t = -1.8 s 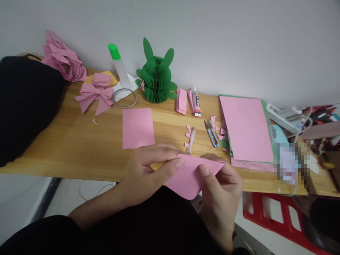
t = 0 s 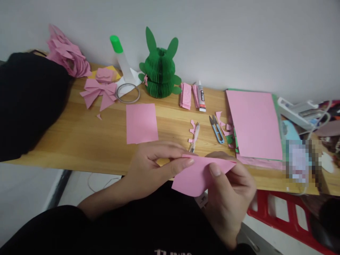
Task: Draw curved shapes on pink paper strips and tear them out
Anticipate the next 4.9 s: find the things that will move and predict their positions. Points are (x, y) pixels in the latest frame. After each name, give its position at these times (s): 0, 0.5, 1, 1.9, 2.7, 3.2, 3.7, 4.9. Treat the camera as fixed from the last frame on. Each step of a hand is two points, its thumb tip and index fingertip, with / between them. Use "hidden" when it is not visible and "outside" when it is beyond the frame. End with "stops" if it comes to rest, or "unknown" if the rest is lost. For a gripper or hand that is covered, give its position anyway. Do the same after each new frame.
pink paper sheet: (197, 176) (199, 176) (199, 174) (190, 173) (190, 173) (188, 172) (188, 173) (178, 138)
left hand: (192, 160)/(196, 166) (195, 160)/(201, 166) (188, 161)/(201, 164) (180, 155)/(185, 157) (181, 151)/(181, 157) (181, 148)/(174, 160) (181, 148)/(175, 159) (181, 156)/(187, 156)
right hand: (208, 163)/(209, 166) (212, 165)/(211, 168) (212, 165)/(211, 168) (214, 164)/(216, 166) (212, 156)/(214, 159) (210, 152)/(211, 153) (212, 151)/(213, 154) (192, 147)/(194, 163)

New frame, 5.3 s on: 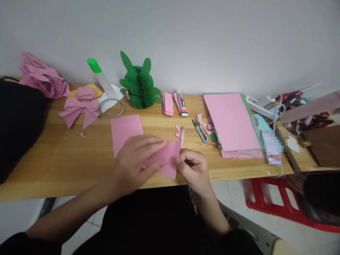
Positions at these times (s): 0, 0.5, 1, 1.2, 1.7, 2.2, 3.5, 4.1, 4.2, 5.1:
pink paper sheet: (165, 157) (159, 199) (162, 174) (166, 163) (170, 164) (170, 147) (174, 118) (170, 111) (171, 109) (176, 110)
left hand: (164, 157)/(169, 145) (172, 175)/(173, 181) (166, 152)/(163, 155) (164, 144)/(160, 146) (163, 146)/(162, 151) (154, 122)/(155, 123) (171, 100)/(167, 93) (173, 90)/(173, 89) (168, 87)/(170, 85) (157, 83)/(159, 88)
right hand: (174, 157)/(184, 173) (175, 184)/(195, 188) (189, 145)/(184, 156) (180, 149)/(179, 146) (182, 152)/(182, 156) (188, 132)/(188, 137) (196, 87)/(199, 99) (209, 83)/(210, 92) (213, 82)/(215, 89) (221, 82)/(223, 88)

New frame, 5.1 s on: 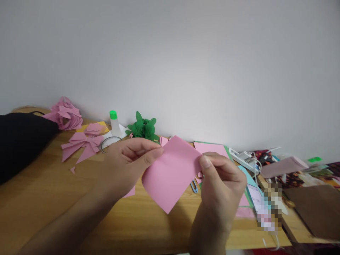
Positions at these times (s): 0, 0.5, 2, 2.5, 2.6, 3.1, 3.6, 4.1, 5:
pink paper sheet: (171, 174) (169, 175) (166, 181) (169, 212) (172, 212) (183, 202) (181, 200) (155, 197) (138, 247)
left hand: (161, 151)/(162, 155) (162, 152)/(166, 154) (156, 153)/(155, 148) (165, 183)/(161, 182) (170, 187)/(164, 184) (179, 193)/(172, 188) (178, 187)/(174, 187) (156, 179)/(152, 184) (146, 213)/(142, 222)
right hand: (201, 158)/(202, 163) (193, 160)/(195, 165) (184, 163)/(185, 170) (186, 196)/(184, 204) (189, 196)/(187, 202) (201, 193)/(199, 199) (201, 194)/(197, 196) (179, 196)/(179, 202) (181, 211)/(185, 221)

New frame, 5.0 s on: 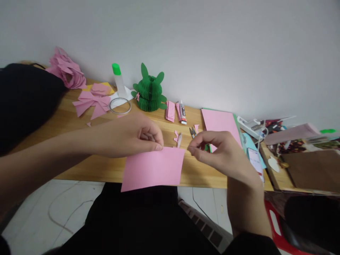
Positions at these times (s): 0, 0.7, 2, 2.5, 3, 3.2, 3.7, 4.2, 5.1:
pink paper sheet: (154, 168) (168, 169) (158, 151) (159, 144) (158, 166) (152, 177) (156, 165) (159, 164) (159, 165)
left hand: (159, 148)/(156, 154) (156, 151)/(150, 158) (153, 152)/(151, 152) (155, 153)/(151, 148) (159, 176)/(159, 152) (155, 187)/(157, 152) (140, 161)/(148, 155) (146, 152)/(153, 148) (147, 153)/(154, 148)
right hand: (190, 149)/(192, 156) (182, 153)/(189, 164) (178, 143)/(177, 144) (176, 138)/(170, 147) (159, 164)/(163, 173) (149, 177)/(157, 183) (164, 157)/(170, 163) (167, 156)/(173, 169) (168, 159)/(169, 173)

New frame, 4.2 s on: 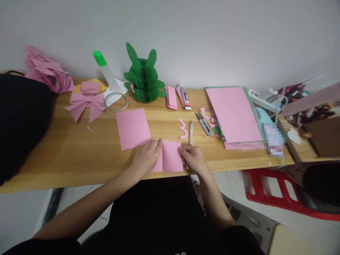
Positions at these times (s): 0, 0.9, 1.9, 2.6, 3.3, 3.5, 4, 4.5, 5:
pink paper sheet: (169, 156) (170, 157) (172, 156) (185, 164) (172, 143) (170, 135) (198, 104) (199, 76) (186, 69)
small pink paper rectangle: hidden hidden hidden (154, 161) (153, 140) hidden hidden hidden hidden
left hand: (153, 146)/(160, 141) (155, 147)/(161, 140) (154, 146)/(160, 137) (160, 182)/(160, 169) (153, 132)/(158, 143) (167, 127)/(160, 138) (195, 99)/(192, 118) (197, 68)/(197, 95) (189, 64)/(184, 73)
right hand: (176, 147)/(184, 159) (178, 150)/(181, 164) (174, 156)/(177, 168) (189, 163)/(187, 173) (179, 148)/(178, 156) (182, 135)/(180, 150) (196, 86)/(193, 82) (191, 52)/(188, 50) (207, 37)/(191, 30)

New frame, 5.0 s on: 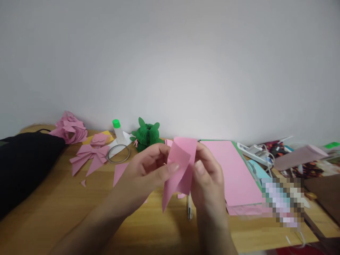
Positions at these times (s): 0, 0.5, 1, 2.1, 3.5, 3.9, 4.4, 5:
pink paper sheet: (180, 169) (177, 189) (180, 189) (179, 188) (177, 180) (169, 178) (173, 175) (177, 174)
left hand: (182, 164)/(179, 165) (183, 171)/(186, 169) (183, 173)/(179, 181) (182, 171)/(179, 175) (184, 164)/(182, 174) (177, 165)/(177, 170) (177, 165)/(176, 165) (174, 159)/(173, 164)
right hand: (192, 161)/(182, 144) (188, 165)/(182, 169) (187, 168)/(187, 169) (187, 169)/(186, 171) (189, 159)/(189, 165) (188, 162)/(189, 170) (195, 162)/(194, 168) (202, 163)/(200, 169)

